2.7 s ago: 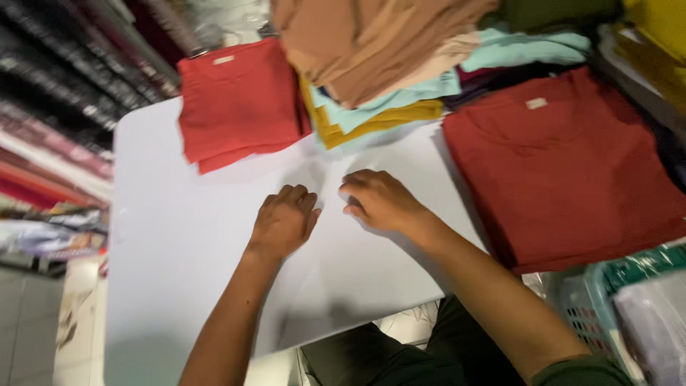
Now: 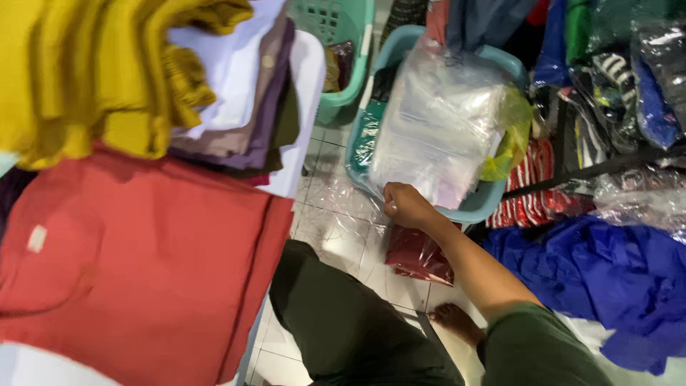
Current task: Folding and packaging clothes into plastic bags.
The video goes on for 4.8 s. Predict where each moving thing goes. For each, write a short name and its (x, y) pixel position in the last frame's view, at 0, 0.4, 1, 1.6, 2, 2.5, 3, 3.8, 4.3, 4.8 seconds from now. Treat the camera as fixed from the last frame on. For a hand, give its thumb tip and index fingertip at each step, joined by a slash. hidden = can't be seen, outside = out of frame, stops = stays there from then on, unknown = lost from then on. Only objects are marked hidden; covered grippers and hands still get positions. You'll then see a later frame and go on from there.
clear plastic bag: (348, 204) (291, 278) outside outside outside outside outside outside stops
right hand: (388, 204)/(391, 203) (356, 254)/(350, 253) outside outside outside outside outside outside outside outside

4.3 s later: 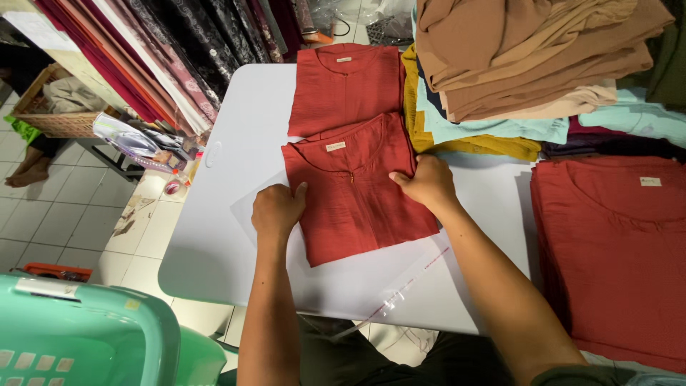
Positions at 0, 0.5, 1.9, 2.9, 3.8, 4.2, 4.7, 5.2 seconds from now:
clear plastic bag: (359, 268) (359, 268) (359, 268) (293, 232) (250, 203) (261, 199) (261, 217) (241, 215)
folded red shirt: (357, 188) (358, 187) (370, 176) (383, 164) (400, 195) (397, 193) (378, 220) (376, 223)
left hand: (305, 194)/(294, 206) (298, 191)/(298, 200) (380, 227)/(358, 166) (317, 238)/(308, 221) (299, 233)/(306, 220) (318, 241)/(304, 200) (318, 241)/(324, 219) (270, 218)/(263, 191)
right hand: (392, 179)/(412, 170) (397, 178)/(411, 164) (370, 204)/(389, 166) (400, 177)/(396, 147) (432, 213)/(419, 188) (429, 213)/(415, 187) (414, 221)/(382, 215) (412, 221)/(376, 224)

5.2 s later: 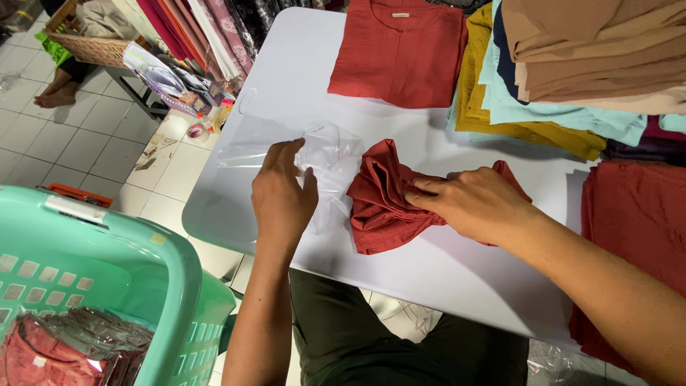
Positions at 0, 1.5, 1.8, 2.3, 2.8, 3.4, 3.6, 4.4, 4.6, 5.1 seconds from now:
clear plastic bag: (295, 166) (310, 105) (323, 111) (347, 96) (389, 101) (377, 120) (365, 122) (363, 154) (366, 155) (367, 160)
folded red shirt: (418, 198) (419, 178) (414, 169) (382, 148) (400, 131) (383, 130) (367, 123) (357, 156) (356, 155) (364, 161)
left hand: (306, 176)/(303, 146) (319, 193)/(347, 145) (332, 185)/(359, 130) (368, 195)/(410, 153) (346, 167)/(353, 167) (340, 205)/(358, 180) (357, 219)/(382, 193) (353, 222)/(362, 204) (363, 213)/(375, 204) (391, 256)/(371, 211)
right hand: (454, 202)/(414, 200) (432, 186)/(423, 176) (421, 179)/(429, 168) (402, 168)/(404, 157) (408, 150)/(419, 133) (388, 151)/(394, 126) (377, 151)/(387, 125) (393, 153)/(392, 114) (404, 156)/(380, 135) (320, 141)/(318, 109)

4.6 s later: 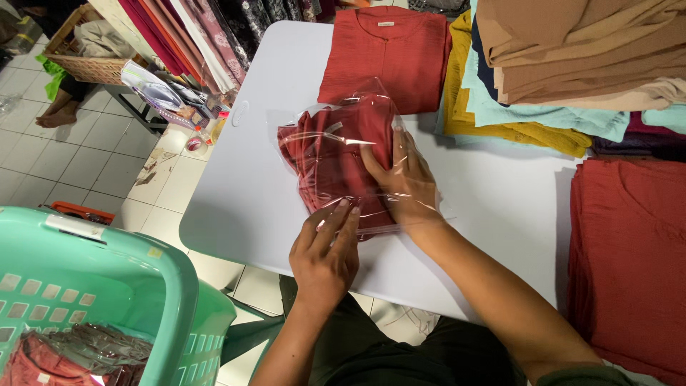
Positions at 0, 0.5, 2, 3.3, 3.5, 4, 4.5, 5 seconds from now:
clear plastic bag: (352, 163) (354, 168) (342, 190) (349, 188) (344, 188) stops
folded red shirt: (345, 163) (355, 168) (337, 187) (346, 184) (344, 182) stops
left hand: (350, 220)/(361, 211) (377, 260)/(357, 217) (252, 150)/(265, 161) (256, 156)/(267, 166) (246, 158)/(264, 171) (261, 149)/(255, 156) (263, 155)/(257, 156) (263, 157)/(256, 161)
right hand: (392, 162)/(367, 142) (311, 150)/(308, 119) (309, 149)/(335, 122) (303, 180)/(296, 148) (272, 184)/(272, 160) (329, 163)/(358, 124) (334, 172)/(347, 136) (320, 224)/(310, 185)

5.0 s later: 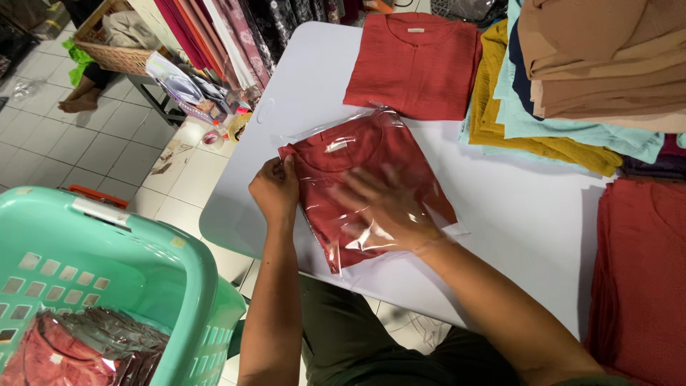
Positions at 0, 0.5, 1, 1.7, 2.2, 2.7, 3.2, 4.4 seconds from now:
clear plastic bag: (364, 193) (361, 181) (352, 178) (346, 175) (342, 183) (343, 179) (345, 178) (347, 186)
folded red shirt: (364, 188) (361, 176) (351, 174) (345, 171) (340, 176) (344, 173) (344, 172) (347, 179)
left hand: (288, 157)/(280, 161) (387, 267)/(360, 236) (307, 249)/(303, 238) (298, 251)/(294, 243) (371, 288)/(364, 286) (393, 222)/(398, 194) (404, 217)/(406, 180) (393, 229)/(386, 195)
right hand: (343, 228)/(335, 188) (358, 198)/(362, 163) (318, 193)/(308, 164) (286, 176)/(284, 146) (365, 230)/(366, 185) (420, 220)/(442, 203) (428, 205)/(423, 195) (437, 223)/(431, 208)

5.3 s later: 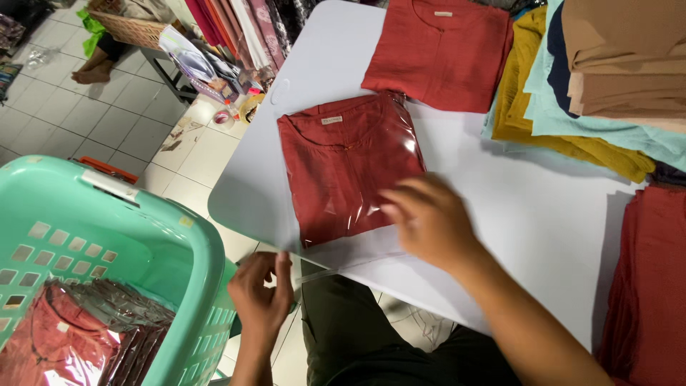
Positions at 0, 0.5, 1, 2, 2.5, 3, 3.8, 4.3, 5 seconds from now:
clear plastic bag: (352, 177) (359, 170) (370, 141) (388, 175) (389, 162) (387, 163) (383, 174) stops
folded red shirt: (352, 168) (358, 164) (367, 129) (388, 166) (389, 155) (388, 156) (382, 167) stops
left hand: (281, 256)/(287, 271) (246, 251)/(268, 270) (294, 175)/(299, 178) (335, 173)/(311, 163) (355, 239)/(339, 198) (426, 211)/(443, 191) (331, 256)/(323, 257) (330, 266)/(335, 273) (333, 266)/(337, 271)
right hand: (384, 205)/(381, 194) (303, 183)/(293, 185) (401, 95)/(396, 99) (444, 166)/(454, 154) (448, 230)/(467, 160) (470, 215)/(459, 217) (441, 240)/(447, 229) (333, 278)/(333, 280) (339, 281)/(343, 282)

